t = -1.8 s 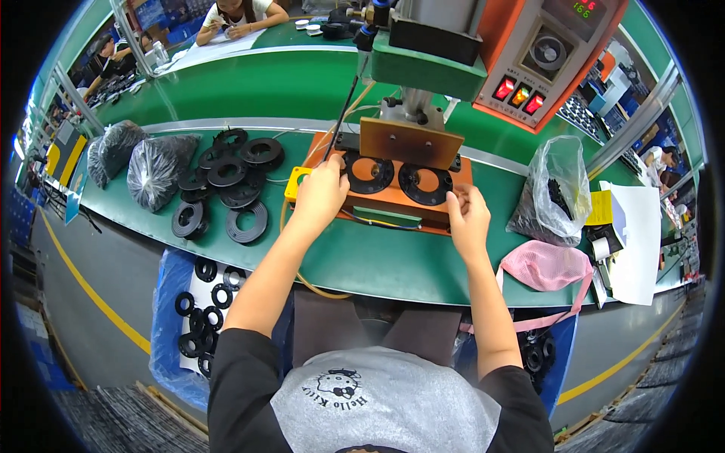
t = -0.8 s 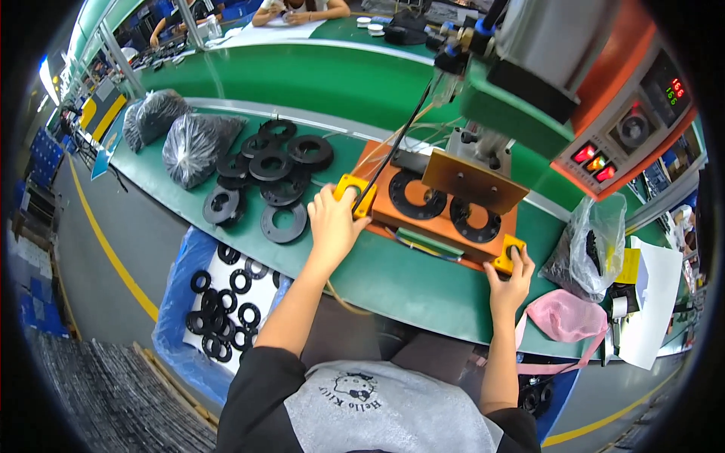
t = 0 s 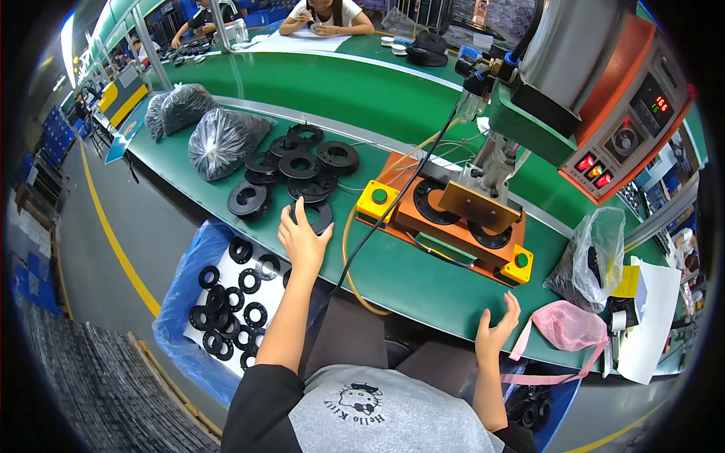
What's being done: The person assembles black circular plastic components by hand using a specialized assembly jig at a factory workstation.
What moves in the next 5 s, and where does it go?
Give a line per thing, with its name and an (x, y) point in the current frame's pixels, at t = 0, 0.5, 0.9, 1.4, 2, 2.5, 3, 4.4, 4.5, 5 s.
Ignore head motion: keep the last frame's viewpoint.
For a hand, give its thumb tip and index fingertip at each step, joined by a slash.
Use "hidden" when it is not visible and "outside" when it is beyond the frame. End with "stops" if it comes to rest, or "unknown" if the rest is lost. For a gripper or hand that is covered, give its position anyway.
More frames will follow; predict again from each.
black plastic ring: (312, 216) (313, 209) (304, 207) (295, 237) (337, 294) (397, 292) (405, 278) (428, 278) (429, 278) (416, 279)
black plastic ring: (312, 186) (312, 186) (309, 188) (298, 212) (363, 249) (472, 294) (465, 289) stops
left hand: (330, 226)/(299, 198) (323, 223)/(306, 190) (309, 219)/(298, 198) (292, 248)/(288, 228) (327, 322)/(336, 278) (368, 288)/(389, 303) (403, 294)/(423, 300) (414, 291)/(424, 284) stops
right hand: (487, 312)/(507, 295) (488, 309)/(501, 295) (489, 308)/(496, 298) (490, 310)/(493, 304) (392, 266)/(374, 241) (482, 296)/(494, 281) (479, 285)/(491, 272) (473, 291)/(484, 277) (477, 291)/(488, 278) (592, 263)/(595, 258)

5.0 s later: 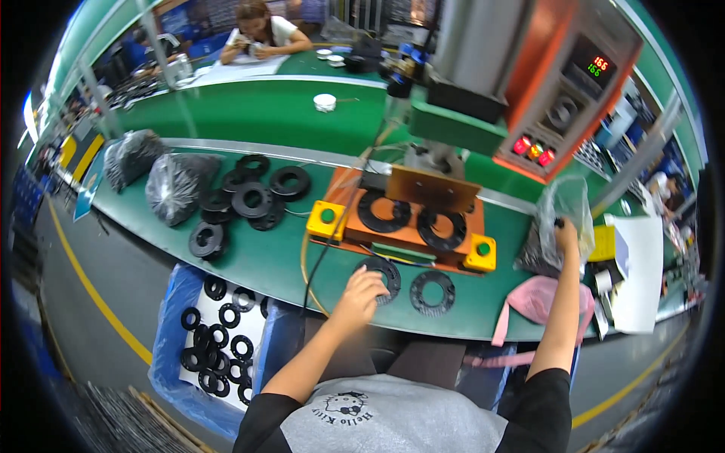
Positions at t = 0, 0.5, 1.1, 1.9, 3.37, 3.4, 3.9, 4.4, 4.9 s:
bunch of small black clips: hidden hidden hidden (565, 219) (566, 224) (567, 223) (562, 219) (569, 217) (549, 274)
left hand: (376, 296)/(387, 292) (369, 296)/(381, 291) (368, 292)/(373, 283) (363, 290)/(367, 286) (369, 293)/(373, 286) stops
right hand: (560, 230)/(562, 224) (569, 217)/(570, 221) (580, 208)/(580, 215) (579, 211)/(574, 212) (573, 209)/(571, 205) (572, 208)/(571, 204) (571, 207)/(569, 206) (574, 205)/(574, 200) (552, 263)/(548, 261)

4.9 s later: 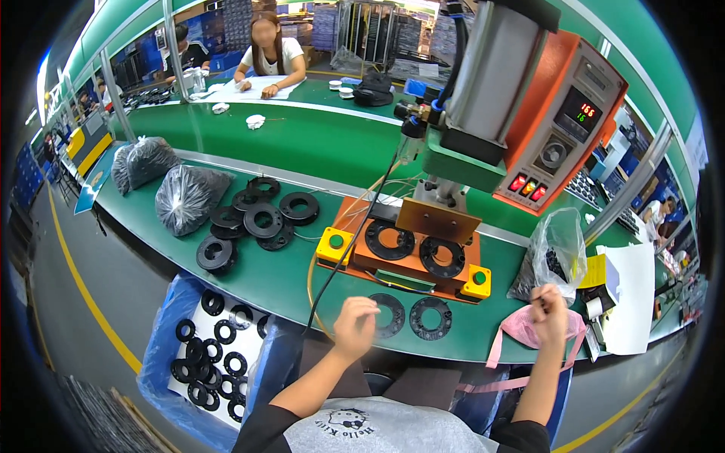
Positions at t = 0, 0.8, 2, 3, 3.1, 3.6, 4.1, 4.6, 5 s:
bunch of small black clips: (542, 302) (429, 340) (414, 347) (399, 333) (399, 332) (353, 333) (405, 346) (376, 356) (355, 348)
left hand: (373, 316)/(373, 310) (399, 335)/(399, 328) (404, 352)/(403, 358) (383, 316)/(373, 347) (382, 317)/(372, 348) (348, 325)/(347, 346) (402, 349)/(393, 356) (381, 345)/(380, 347) (361, 346)/(360, 342)
right hand: (545, 292)/(541, 290) (426, 327)/(424, 322) (418, 338)/(416, 331) (421, 333)/(422, 324) (419, 332)/(419, 324) (544, 259)/(545, 257) (420, 360)/(416, 341) (419, 355)/(419, 351) (425, 334)/(426, 334)

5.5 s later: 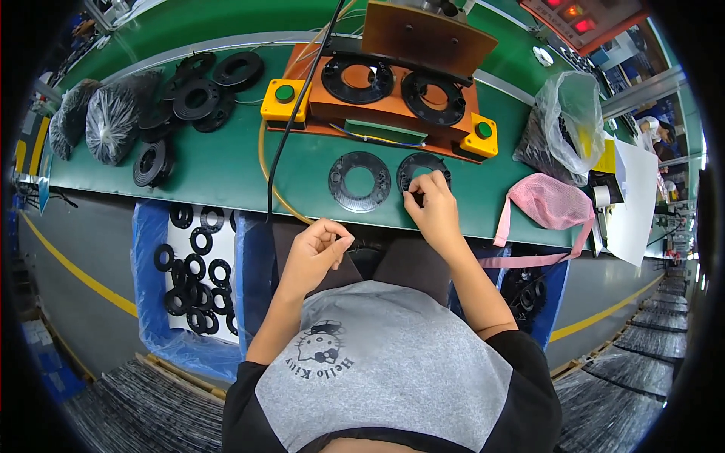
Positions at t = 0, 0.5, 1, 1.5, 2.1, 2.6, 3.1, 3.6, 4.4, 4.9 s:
left hand: (349, 239)/(347, 238) (356, 238)/(359, 233) (362, 234)/(363, 232) (382, 210)/(377, 202) (388, 211)/(388, 203) (399, 217)/(389, 191) (390, 220)/(387, 215) (376, 200)/(374, 192) (378, 188)/(367, 188) (366, 126)/(366, 85)
right hand: (408, 195)/(415, 187) (402, 188)/(410, 174) (398, 186)/(407, 172) (444, 186)/(445, 178) (411, 211)/(411, 196) (408, 201)/(402, 189) (401, 207)/(405, 201) (459, 200)/(460, 194) (458, 200)/(458, 195) (442, 145)/(449, 115)

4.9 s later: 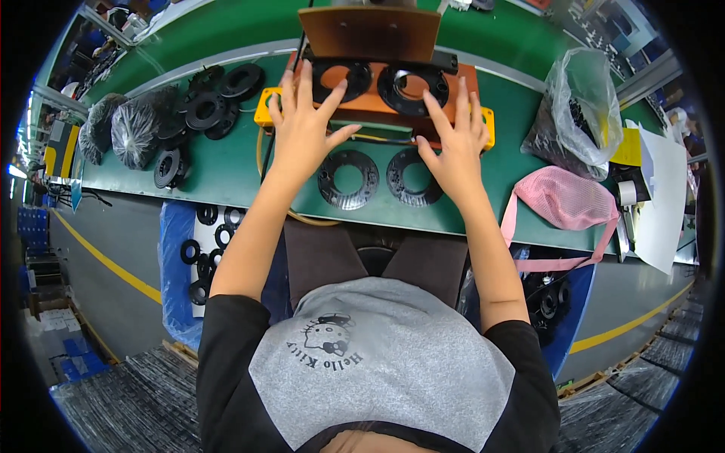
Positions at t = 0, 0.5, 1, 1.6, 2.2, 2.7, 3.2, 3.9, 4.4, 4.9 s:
black plastic ring: (340, 79) (339, 150) (596, 262) hidden hidden hidden hidden hidden hidden hidden
black plastic ring: (412, 88) (424, 165) (598, 265) hidden hidden hidden hidden hidden hidden hidden
black plastic ring: (348, 180) (348, 180) (348, 180) (348, 180) (320, 148) (342, 87) (341, 77) stops
black plastic ring: (416, 177) (416, 177) (416, 177) (416, 177) (417, 173) (415, 176) (415, 120) (413, 82) stops
left hand: (352, 123)/(346, 84) (310, 148)/(321, 158) (345, 193)/(339, 182) (334, 191)/(327, 186) (291, 163)/(287, 158) (317, 96)/(310, 94) (318, 87)/(309, 85) (304, 102)/(287, 81) (305, 133)/(283, 102) (304, 121)/(284, 100)
right hand: (433, 138)/(434, 105) (463, 147)/(447, 117) (612, 259)/(607, 257) (463, 206)/(478, 192) (438, 195)/(449, 183) (439, 190)/(444, 185) (451, 137)/(458, 134) (445, 96)/(453, 95) (466, 137)/(487, 119) (465, 139)/(487, 119)

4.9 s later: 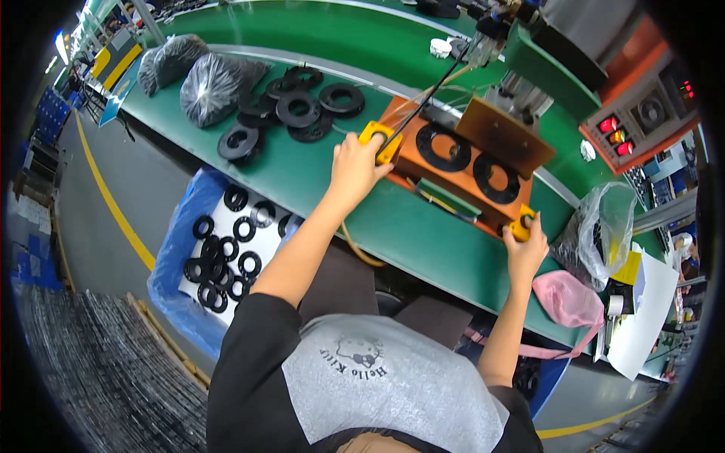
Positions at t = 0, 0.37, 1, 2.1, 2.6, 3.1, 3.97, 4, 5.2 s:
black plastic ring: (444, 147) (444, 147) (444, 147) (444, 147) (444, 147) (444, 147) (444, 147) (444, 147) (439, 174)
black plastic ring: (496, 178) (496, 178) (496, 178) (496, 178) (496, 178) (496, 178) (496, 178) (496, 178) (495, 214)
black plastic ring: (238, 142) (238, 142) (241, 142) (316, 157) (457, 214) (462, 254) (465, 256) (464, 256) (459, 255)
black plastic ring: hidden hidden (243, 149) (308, 180) (382, 204) (393, 224) (407, 233) stops
left hand: (384, 168)/(376, 141) (381, 167)/(369, 134) (259, 153)/(237, 142) (332, 192)/(310, 166) (357, 208)/(380, 220) (386, 224)/(374, 203) (393, 229)/(387, 202) (393, 229)/(388, 202) (422, 193)/(429, 177)
right hand: (505, 231)/(527, 220) (506, 225)/(528, 212) (501, 267)/(518, 253) (426, 265)/(432, 249) (442, 242)/(449, 219) (481, 240)/(477, 228) (455, 246)/(458, 230) (455, 245)/(458, 229) (495, 229)/(500, 214)

